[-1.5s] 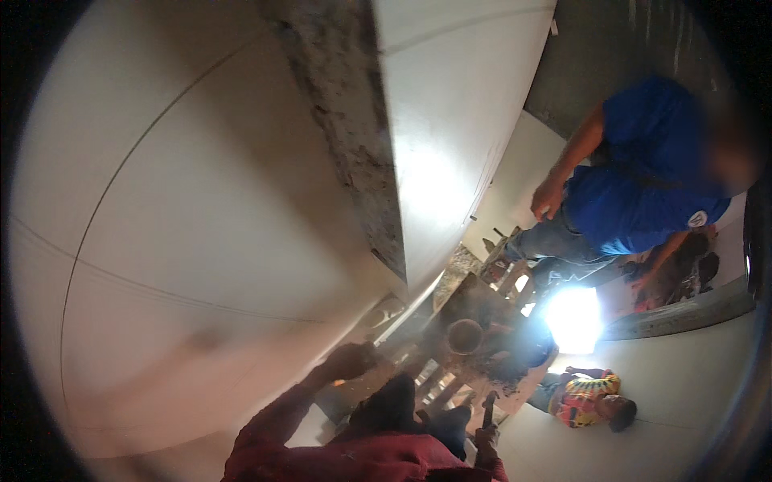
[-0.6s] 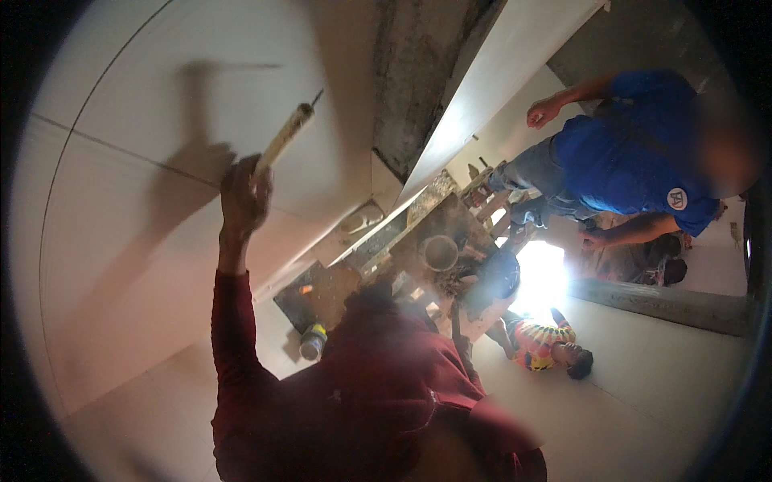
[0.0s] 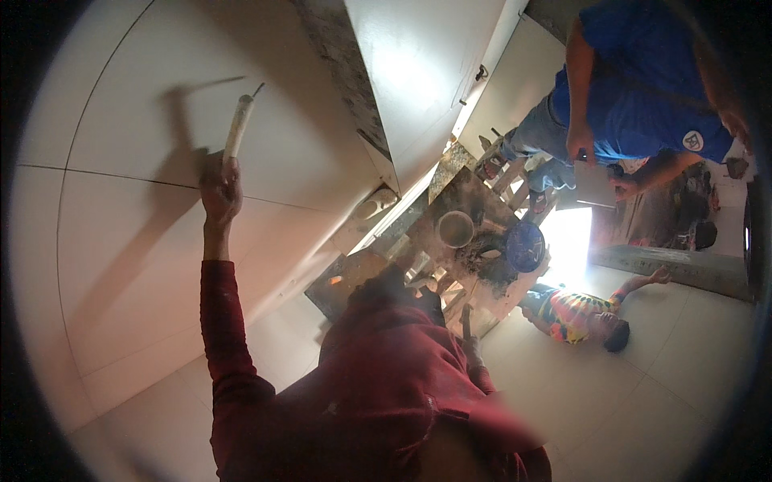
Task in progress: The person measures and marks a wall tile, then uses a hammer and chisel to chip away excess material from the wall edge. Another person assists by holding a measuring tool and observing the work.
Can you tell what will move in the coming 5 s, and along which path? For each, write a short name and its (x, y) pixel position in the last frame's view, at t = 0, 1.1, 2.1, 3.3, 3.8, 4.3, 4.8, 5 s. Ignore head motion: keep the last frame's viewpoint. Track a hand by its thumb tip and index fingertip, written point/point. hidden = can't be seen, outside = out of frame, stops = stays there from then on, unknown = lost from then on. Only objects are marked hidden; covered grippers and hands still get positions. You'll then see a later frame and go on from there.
chisel with pale handle: (238, 130) (254, 132) (391, 229) (420, 252) (418, 253) (402, 255) (375, 260) (366, 242)
hammer: (466, 323) (445, 299) (507, 347) (491, 328) (449, 316) (435, 327) (446, 317) (442, 312)
left hand: (233, 159)/(232, 160) (255, 152)/(251, 152) (374, 239)/(369, 232) (405, 258)/(391, 253) (397, 258)/(393, 259) (389, 262)/(377, 257) (371, 264)/(361, 261) (359, 264)/(350, 260)
right hand: (461, 338)/(464, 344) (436, 320)/(440, 320) (507, 343)/(503, 345) (490, 322)/(482, 326) (438, 323)/(437, 326) (424, 337)/(425, 337) (434, 334)/(435, 334) (433, 334)/(436, 337)

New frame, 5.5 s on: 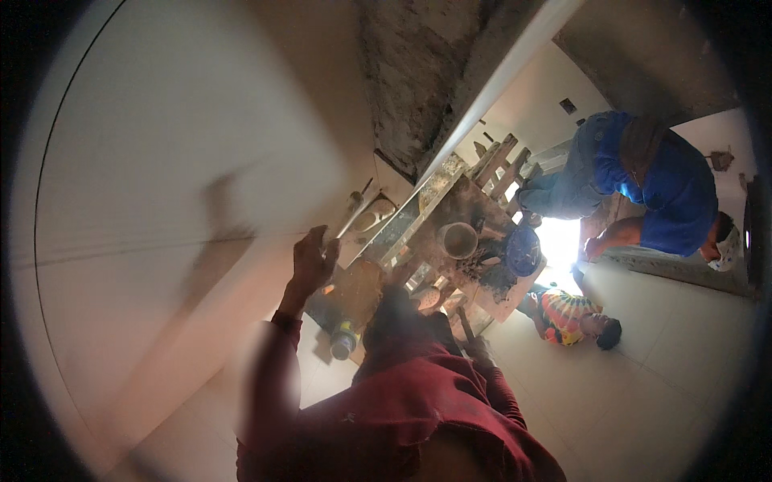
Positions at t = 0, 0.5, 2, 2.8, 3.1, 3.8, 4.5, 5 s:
chisel with pale handle: (351, 219) (335, 178) (381, 215) (382, 205) (383, 200) (365, 221) (367, 247) (367, 231)
hammer: (464, 323) (449, 307) (405, 281) (413, 242) (417, 233) (398, 255) (386, 313) (382, 288)
left hand: (339, 241)/(328, 229) (324, 197)/(314, 187) (365, 232)/(364, 223) (367, 222)/(363, 219) (370, 221)/(363, 217) (352, 244)/(347, 242) (351, 272)/(349, 262) (350, 250)/(347, 241)
right hand: (463, 345)/(469, 348) (445, 331)/(451, 331) (396, 308)/(406, 307) (391, 268)/(407, 255) (395, 259)/(409, 248) (382, 274)/(391, 264) (376, 344)/(390, 330) (371, 321)/(384, 303)

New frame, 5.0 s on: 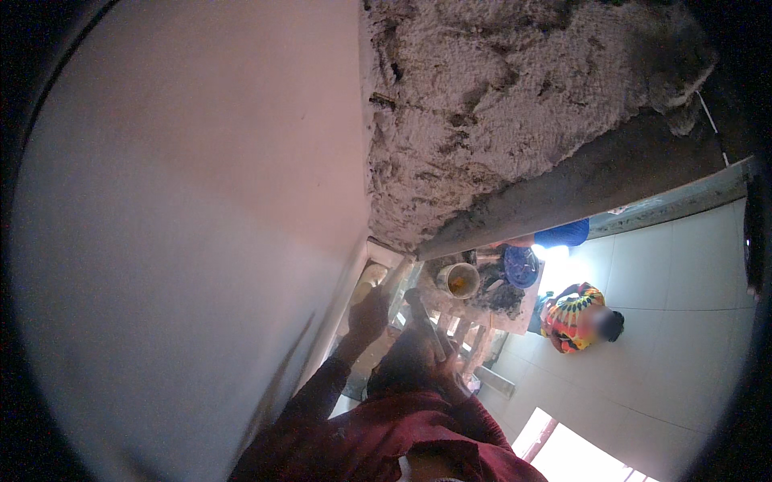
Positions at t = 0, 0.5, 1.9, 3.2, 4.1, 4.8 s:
left hand: (386, 297)/(381, 291) (387, 302)/(384, 299) (385, 306)/(378, 299) (380, 309)/(375, 309) (386, 297)/(371, 305) (392, 298)/(379, 298)
right hand: (422, 345)/(427, 329) (419, 341)/(429, 325) (424, 351)/(433, 333) (419, 350)/(422, 341) (417, 325)/(424, 312) (418, 339)/(429, 327)

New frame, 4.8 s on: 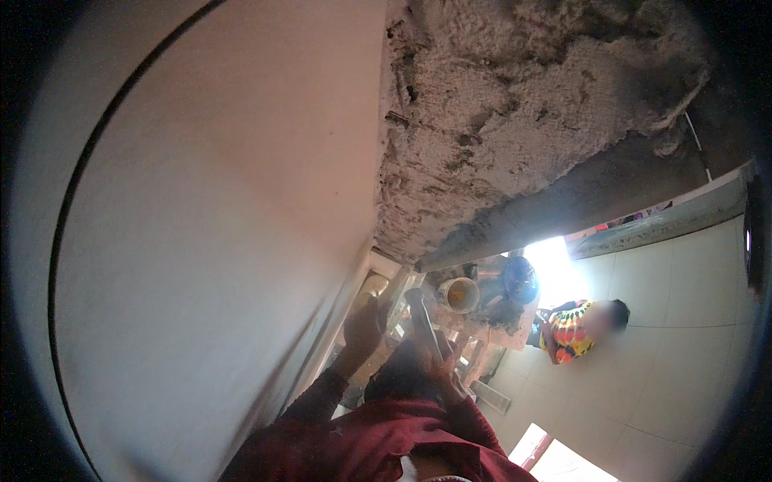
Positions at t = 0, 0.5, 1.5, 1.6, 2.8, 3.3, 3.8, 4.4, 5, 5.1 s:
chisel with pale handle: (393, 288) (404, 342) (405, 386) (404, 394) (401, 370) (397, 358) (396, 334) (414, 331) (401, 333) (402, 333)
hammer: (421, 317) (430, 360) (431, 407) (430, 414) (427, 378) (421, 361) (422, 336) (449, 375) (434, 374) (434, 369)
left hand: (388, 304)/(376, 304) (398, 359)/(385, 358) (402, 402)/(389, 404) (401, 407)/(388, 410) (400, 384)/(387, 385) (396, 373)/(382, 372) (393, 350)/(379, 349) (418, 361)/(410, 352) (396, 352)/(384, 353) (398, 351)/(386, 351)
right hand: (415, 345)/(426, 333) (430, 383)/(434, 375) (429, 429)/(435, 413) (428, 435)/(434, 419) (430, 402)/(433, 394) (426, 388)/(428, 383) (422, 364)/(423, 357) (444, 401)/(445, 386) (439, 399)/(436, 384) (445, 389)/(438, 376)

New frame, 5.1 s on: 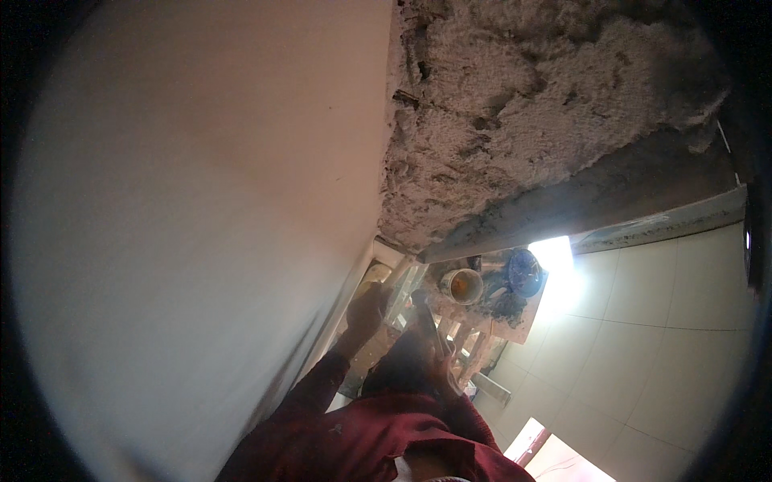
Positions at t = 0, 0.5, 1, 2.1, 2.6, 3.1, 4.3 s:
chisel with pale handle: (397, 275) (392, 274) (376, 269) (390, 271) stops
hammer: (426, 317) (417, 284) (390, 297) (413, 279) stops
left hand: (391, 292)/(379, 292) (386, 290)/(377, 289) (372, 288)/(366, 283) (386, 284)/(377, 284) stops
right hand: (434, 338)/(429, 326) (410, 319)/(415, 310) (395, 316)/(404, 303) (410, 307)/(416, 298) (411, 304)/(412, 302) (410, 305)/(413, 302) (409, 300)/(413, 292)

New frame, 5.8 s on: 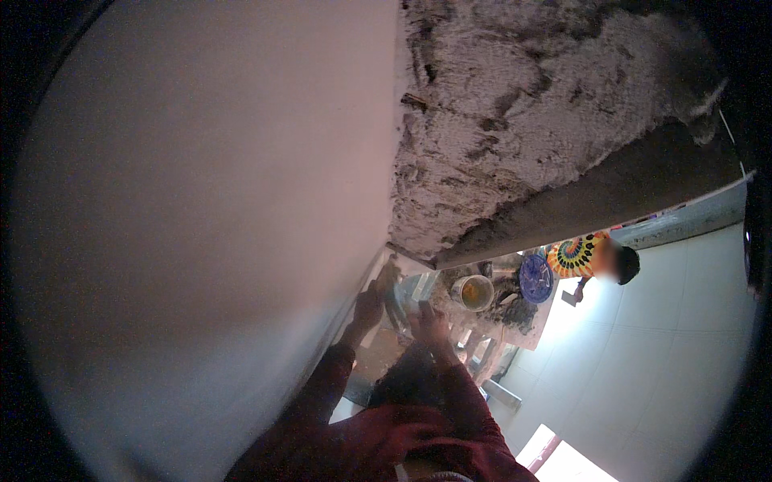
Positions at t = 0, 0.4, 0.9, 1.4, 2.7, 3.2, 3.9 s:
chisel with pale handle: (385, 275) (382, 276) (386, 276) (388, 278) (403, 273) (435, 264) (401, 267)
hammer: (397, 301) (394, 292) (401, 294) (405, 299) (425, 283) (458, 270) (437, 314)
left hand: (383, 292)/(380, 286) (387, 296)/(379, 274) (385, 297)/(379, 282) (388, 293)/(378, 285) (403, 289)/(393, 293) (436, 279)/(424, 281) (398, 285)/(390, 285)
right hand: (411, 316)/(415, 304) (408, 316)/(414, 309) (409, 319)/(415, 309) (410, 317)/(416, 309) (426, 307)/(424, 300) (456, 293)/(452, 283) (437, 338)/(439, 334)

